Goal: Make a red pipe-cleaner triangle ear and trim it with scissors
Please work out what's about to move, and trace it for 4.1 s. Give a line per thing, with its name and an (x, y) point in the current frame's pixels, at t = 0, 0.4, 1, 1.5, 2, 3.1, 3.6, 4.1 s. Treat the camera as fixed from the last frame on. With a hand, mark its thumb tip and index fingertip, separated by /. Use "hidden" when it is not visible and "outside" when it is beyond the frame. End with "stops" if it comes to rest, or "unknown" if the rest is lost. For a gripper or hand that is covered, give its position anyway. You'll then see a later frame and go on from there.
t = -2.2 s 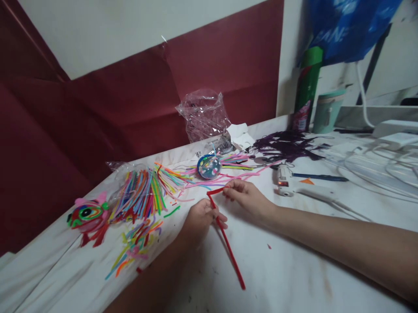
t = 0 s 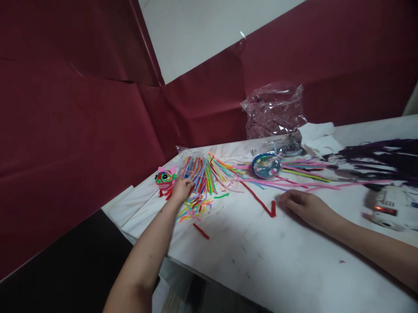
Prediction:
small red pipe-cleaner offcut: (201, 231) (203, 233) (198, 207) (199, 212) stops
left hand: (194, 185)/(194, 186) (202, 226)/(201, 219) (196, 206)/(196, 198) (187, 188)/(186, 186) (185, 191)/(186, 193) (191, 189)/(190, 192) (209, 178)/(214, 175) (214, 183)/(221, 183)

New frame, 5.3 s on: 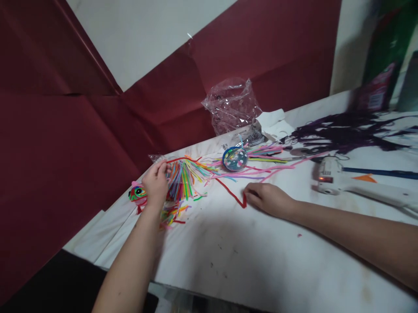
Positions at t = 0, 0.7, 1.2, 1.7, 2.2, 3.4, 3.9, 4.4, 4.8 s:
shorter bent red pipe cleaner: (233, 193) (233, 193) (233, 193) (233, 193) (224, 184) (232, 189) (229, 187) (230, 187) (233, 189)
long red pipe cleaner: (182, 158) (225, 252) (139, 233) (205, 239) (278, 246) (269, 249) (268, 251) (266, 253) (261, 256)
left hand: (162, 168)/(165, 163) (214, 256)/(216, 252) (85, 238)/(78, 251) unknown
right hand: (248, 192)/(247, 197) (232, 250)/(240, 265) (237, 209)/(246, 219) (227, 310)/(213, 288) (249, 176)/(249, 183) (240, 198)/(240, 207) (242, 200)/(238, 211) (238, 200)/(239, 213) (240, 201)/(242, 208)

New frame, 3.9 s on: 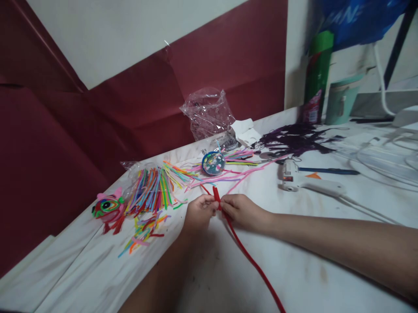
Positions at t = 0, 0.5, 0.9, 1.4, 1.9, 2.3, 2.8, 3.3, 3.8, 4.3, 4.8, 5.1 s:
shorter bent red pipe cleaner: (209, 193) (210, 193) (213, 194) (209, 194) (210, 194) (211, 193) (195, 190) (207, 191) (207, 192) (209, 192) (212, 193) (212, 194)
long red pipe cleaner: (248, 254) (247, 256) (242, 260) (244, 253) (250, 250) (261, 251) (212, 182) (165, 199) (174, 176) (202, 158) (202, 157) (203, 162)
left hand: (219, 202)/(217, 203) (219, 203)/(217, 207) (215, 203)/(213, 208) (210, 197)/(209, 202) (211, 197)/(211, 202) (215, 201)/(215, 204) (200, 192)/(200, 197) (211, 197)/(209, 203) (213, 197)/(212, 202) (215, 199)/(214, 204) (221, 203)/(217, 208) (219, 203)/(217, 210)
right hand: (222, 205)/(219, 216) (218, 205)/(220, 218) (220, 206)/(222, 213) (216, 213)/(219, 209) (218, 207)/(219, 208) (219, 208)/(221, 210) (218, 208)/(218, 205) (219, 207)/(217, 209) (220, 207)/(219, 210) (219, 205)/(222, 209) (218, 208)/(221, 215) (224, 192)/(217, 191)

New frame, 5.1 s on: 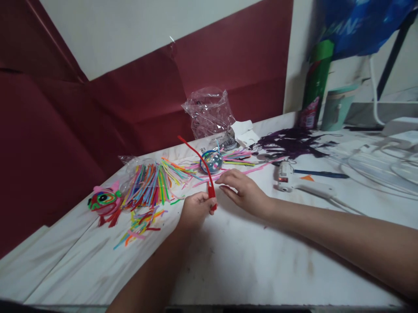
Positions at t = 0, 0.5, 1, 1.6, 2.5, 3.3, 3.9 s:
long red pipe cleaner: (202, 159) (220, 162) (220, 195) (220, 183) (213, 191) (212, 189) (211, 195)
left hand: (216, 200)/(214, 206) (221, 205)/(218, 210) (223, 205)/(219, 211) (209, 193)/(211, 199) (212, 194)/(215, 194) (212, 198)/(216, 200) (216, 200)/(217, 198)
right hand: (222, 188)/(215, 187) (223, 190)/(216, 191) (223, 192)/(221, 199) (221, 185)/(220, 192) (223, 181)/(218, 184) (219, 184)/(217, 192) (220, 192)/(225, 199)

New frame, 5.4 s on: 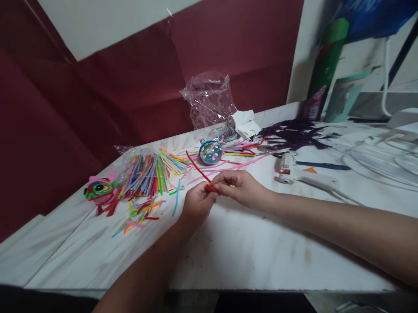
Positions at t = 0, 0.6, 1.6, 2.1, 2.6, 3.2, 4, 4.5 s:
long red pipe cleaner: (203, 175) (198, 169) (200, 178) (197, 170) (192, 177) (214, 179) (249, 198) (254, 201)
left hand: (218, 193)/(216, 195) (217, 189)/(217, 180) (213, 196)/(216, 176) (208, 185)/(202, 192) (214, 189)/(215, 191) (211, 191)/(211, 191) (218, 191)/(216, 197) (221, 192)/(220, 197)
right hand: (215, 186)/(213, 190) (220, 184)/(218, 182) (216, 192)/(218, 198) (220, 172)/(221, 177) (217, 180)/(219, 185) (218, 180)/(225, 187) (218, 177)/(223, 184) (217, 177)/(223, 185)

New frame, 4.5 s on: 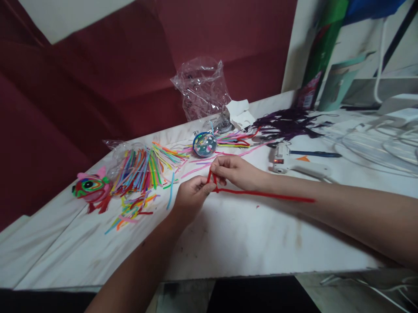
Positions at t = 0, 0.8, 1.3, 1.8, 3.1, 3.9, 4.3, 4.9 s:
long red pipe cleaner: (247, 192) (233, 191) (220, 178) (206, 175) (213, 187) (213, 187) (216, 189) (212, 186)
left hand: (214, 184)/(213, 189) (204, 179)/(205, 186) (199, 176)/(202, 178) (209, 178)/(209, 184) (204, 180)/(199, 188) (205, 181)/(200, 190) (208, 183)/(203, 193) (200, 179)/(198, 185)
right hand: (210, 169)/(216, 177) (209, 184)/(221, 187) (207, 175)/(216, 177) (205, 179)/(211, 183) (215, 154)/(218, 170) (213, 162)/(207, 162) (215, 163)/(211, 167) (213, 157)/(213, 167)

